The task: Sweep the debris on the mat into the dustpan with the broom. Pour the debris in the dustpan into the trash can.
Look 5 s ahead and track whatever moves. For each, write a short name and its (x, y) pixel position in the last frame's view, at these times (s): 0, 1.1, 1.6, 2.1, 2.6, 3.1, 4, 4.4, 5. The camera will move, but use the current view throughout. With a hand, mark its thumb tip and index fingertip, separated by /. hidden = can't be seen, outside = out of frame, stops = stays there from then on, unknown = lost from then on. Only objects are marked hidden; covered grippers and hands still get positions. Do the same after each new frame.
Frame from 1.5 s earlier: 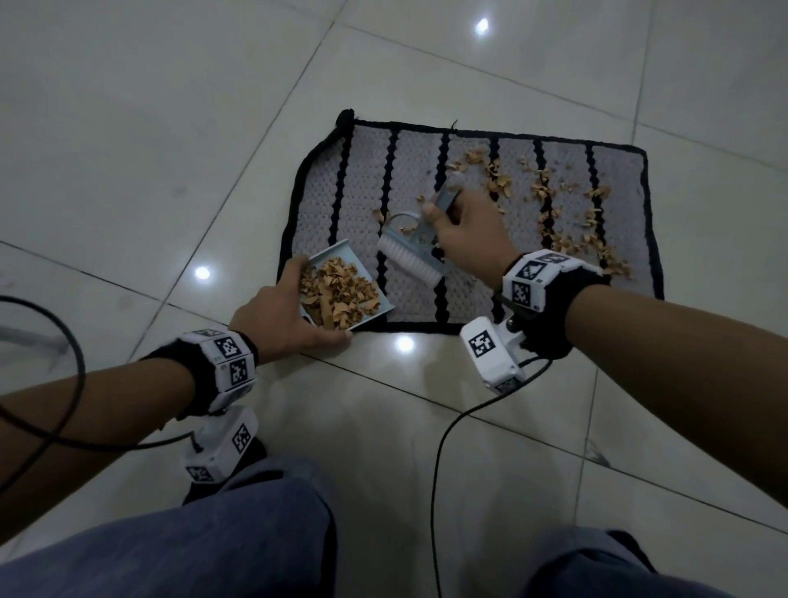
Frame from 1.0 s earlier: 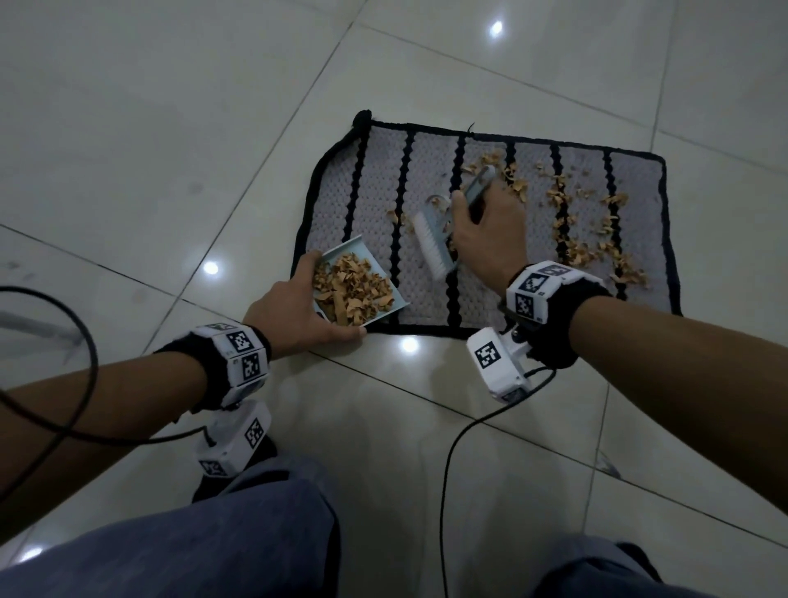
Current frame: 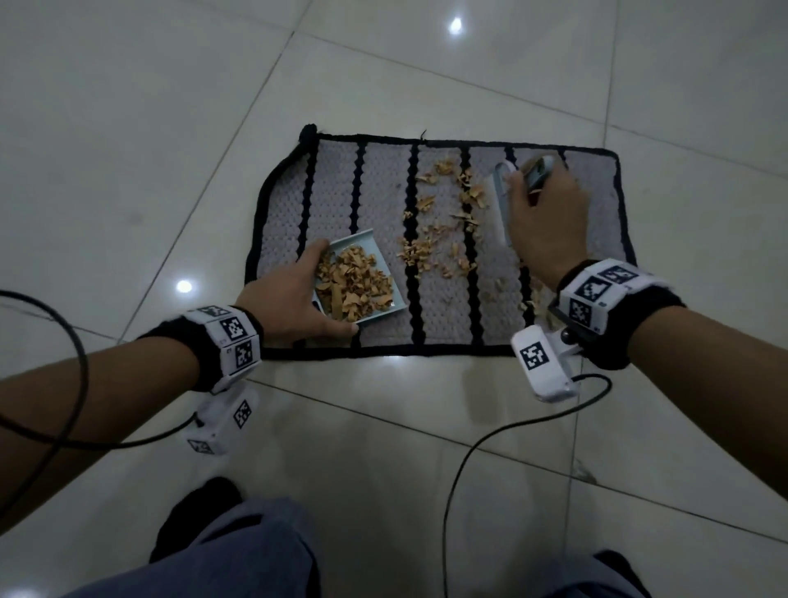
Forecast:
small light blue dustpan: (358, 280) (378, 273) (378, 274) (381, 274) (478, 204) outside outside outside outside
small blue hand broom with white bristles: (511, 192) (421, 200) (424, 222) (414, 222) (562, 161) outside outside outside outside
left hand: (363, 331)/(332, 241) (380, 317)/(340, 240) (383, 319)/(339, 244) (385, 320)/(347, 241) (472, 264)/(447, 156) outside outside outside outside
right hand: (518, 164)/(523, 185) (427, 185)/(432, 202) (434, 215)/(433, 218) (415, 213)/(419, 231) (571, 125)/(575, 170) outside outside outside outside

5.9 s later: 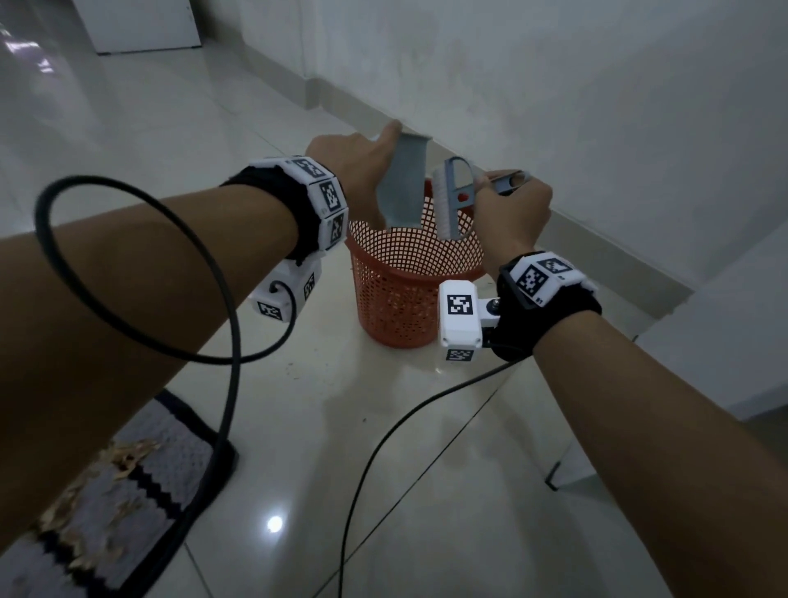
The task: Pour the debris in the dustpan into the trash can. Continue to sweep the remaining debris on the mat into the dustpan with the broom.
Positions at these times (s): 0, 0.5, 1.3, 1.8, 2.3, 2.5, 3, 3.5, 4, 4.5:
small light blue dustpan: (403, 181) (252, 173) outside outside outside outside outside outside outside outside
small blue hand broom with white bristles: (464, 196) (315, 187) outside outside outside outside outside outside outside outside
left hand: (386, 226)/(393, 120) (255, 227)/(219, 113) outside outside outside outside outside outside outside outside
right hand: (475, 172)/(477, 183) (327, 173)/(337, 174) outside outside outside outside outside outside outside outside

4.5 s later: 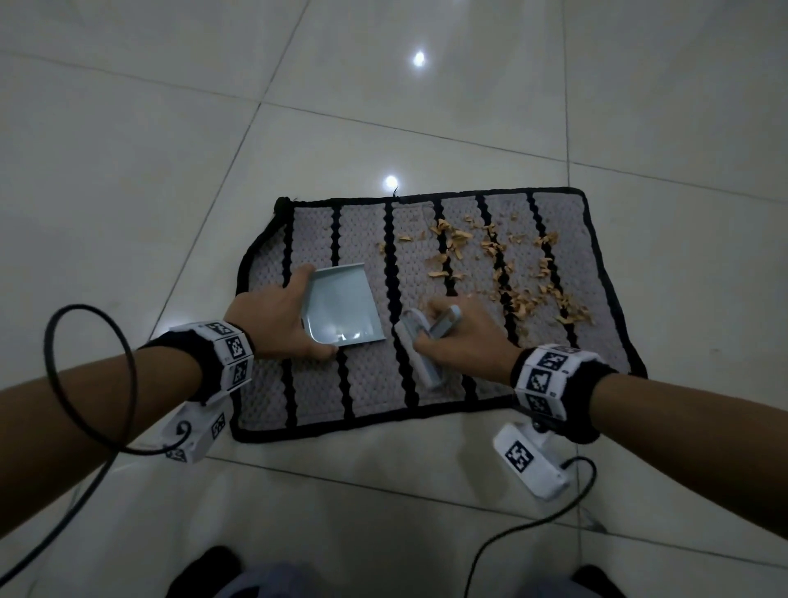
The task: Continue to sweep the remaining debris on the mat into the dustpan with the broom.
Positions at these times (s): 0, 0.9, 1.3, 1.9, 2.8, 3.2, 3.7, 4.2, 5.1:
small light blue dustpan: (341, 306) (338, 300) (341, 291) (341, 292) (343, 287) (360, 268) (398, 273) (401, 270) (422, 271)
small blue hand broom with white bristles: (425, 343) (443, 285) (406, 244) (447, 257) (420, 248) (501, 219) (456, 212) (488, 214) (579, 234)
left hand: (338, 348)/(311, 266) (335, 344)/(311, 261) (337, 334)/(314, 254) (336, 334)/(314, 255) (338, 327)/(316, 245) (355, 308)/(332, 225) (398, 309)/(370, 236) (402, 302)/(369, 235) (413, 306)/(403, 227)
right hand: (420, 335)/(448, 334) (438, 278)/(460, 283) (408, 235)/(427, 246) (447, 243)/(466, 262) (418, 236)/(424, 242) (502, 210)/(518, 222) (464, 217)/(457, 212) (491, 218)/(483, 210) (576, 226)/(576, 252)

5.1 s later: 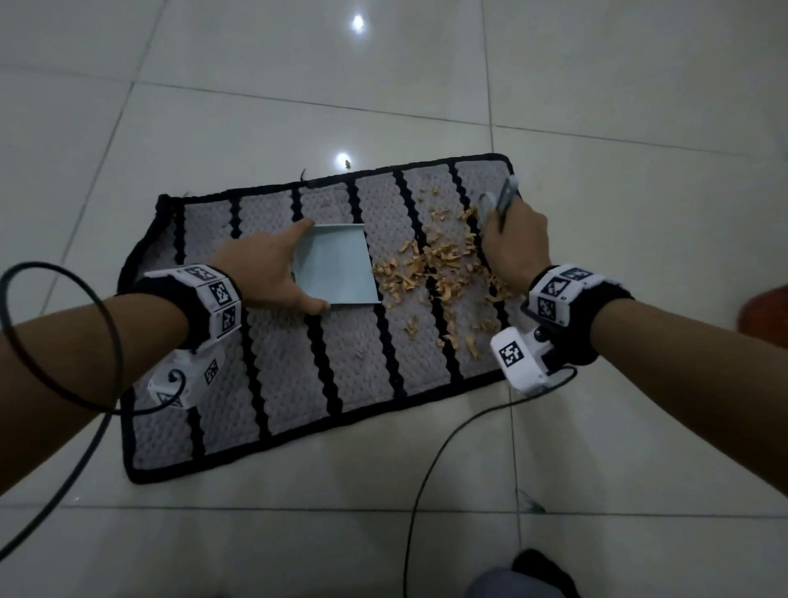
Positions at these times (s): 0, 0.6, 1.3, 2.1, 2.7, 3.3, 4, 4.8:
small light blue dustpan: (335, 264) (332, 265) (310, 273) (293, 315) (291, 315) (309, 310) (322, 295) (331, 290)
small blue hand broom with white bristles: (495, 206) (375, 232) (389, 254) (410, 315) (384, 303) (371, 198) (451, 222) (395, 252)
left hand: (327, 304)/(308, 216) (328, 309)/(308, 219) (305, 315)/(283, 227) (283, 362)/(272, 266) (285, 365)/(264, 271) (303, 350)/(273, 265) (320, 336)/(292, 253) (329, 332)/(300, 253)
right hand: (491, 198)/(494, 226) (365, 233)/(368, 247) (392, 245)/(386, 249) (401, 307)/(416, 318) (375, 296)/(387, 303) (379, 203)/(372, 191) (463, 224)/(458, 223) (397, 259)/(402, 267)

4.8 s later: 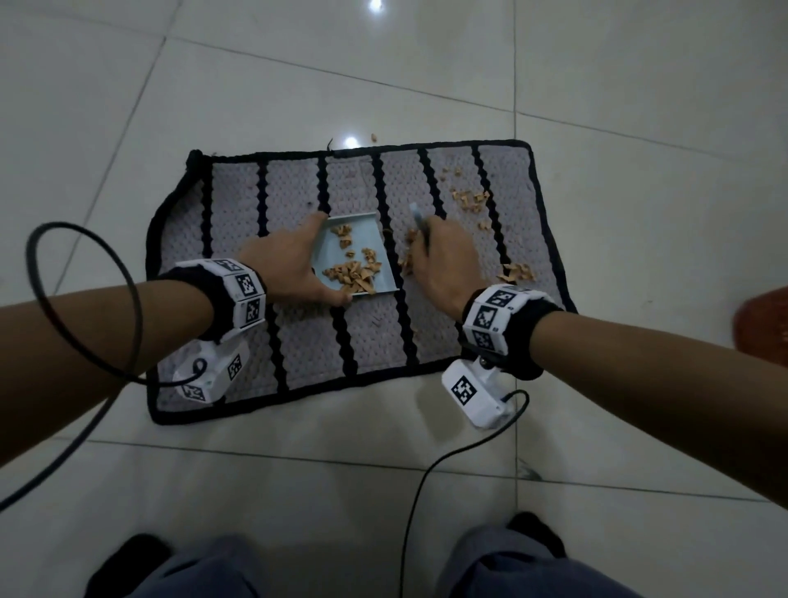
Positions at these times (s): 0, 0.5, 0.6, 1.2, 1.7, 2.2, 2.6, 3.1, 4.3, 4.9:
small light blue dustpan: (353, 256) (348, 256) (350, 256) (335, 280) (338, 314) (344, 321) (348, 322) (367, 316) (343, 315) (345, 328)
small blue hand broom with white bristles: (419, 224) (370, 239) (378, 229) (445, 267) (449, 265) (445, 301) (443, 289) (501, 311) (448, 263) (390, 262)
left hand: (350, 297)/(326, 219) (350, 300)/(324, 216) (351, 304)/(325, 216) (329, 325)/(313, 231) (328, 360)/(317, 262) (335, 371)/(321, 271) (340, 374)/(326, 276) (360, 364)/(344, 266) (337, 366)/(316, 269) (342, 377)/(311, 287)
right hand: (420, 232)/(423, 241) (372, 251)/(368, 247) (383, 240)/(381, 245) (453, 256)/(443, 265) (462, 263)/(460, 269) (454, 294)/(448, 298) (458, 278)/(450, 283) (504, 297)/(511, 304) (453, 249)/(455, 262) (396, 250)/(411, 275)

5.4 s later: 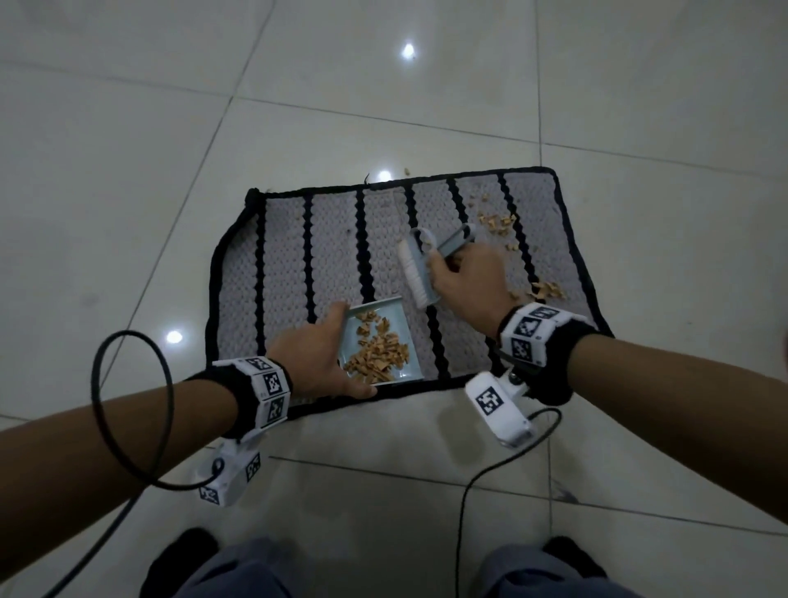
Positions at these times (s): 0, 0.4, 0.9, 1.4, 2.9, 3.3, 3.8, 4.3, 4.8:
small light blue dustpan: (378, 343) (379, 343) (377, 309) (411, 299) (424, 303) stops
small blue hand broom with white bristles: (428, 261) (481, 266) (441, 261) (496, 208) (509, 253) (464, 266) (450, 285) (472, 248) (479, 267)
left hand: (376, 389)/(348, 307) (375, 391)/(346, 314) (376, 352)/(343, 283) (413, 340)/(377, 274) (430, 343)/(391, 270) (429, 341)/(388, 268) (429, 342)/(386, 270) (437, 341)/(390, 270) (427, 341)/(383, 271)
right hand: (434, 251)/(445, 284) (488, 245)/(495, 275) (442, 244)/(461, 269) (505, 207)/(501, 217) (509, 260)/(507, 265) (464, 276)/(465, 286) (461, 288)/(457, 287) (486, 241)/(482, 248) (499, 272)/(487, 265)

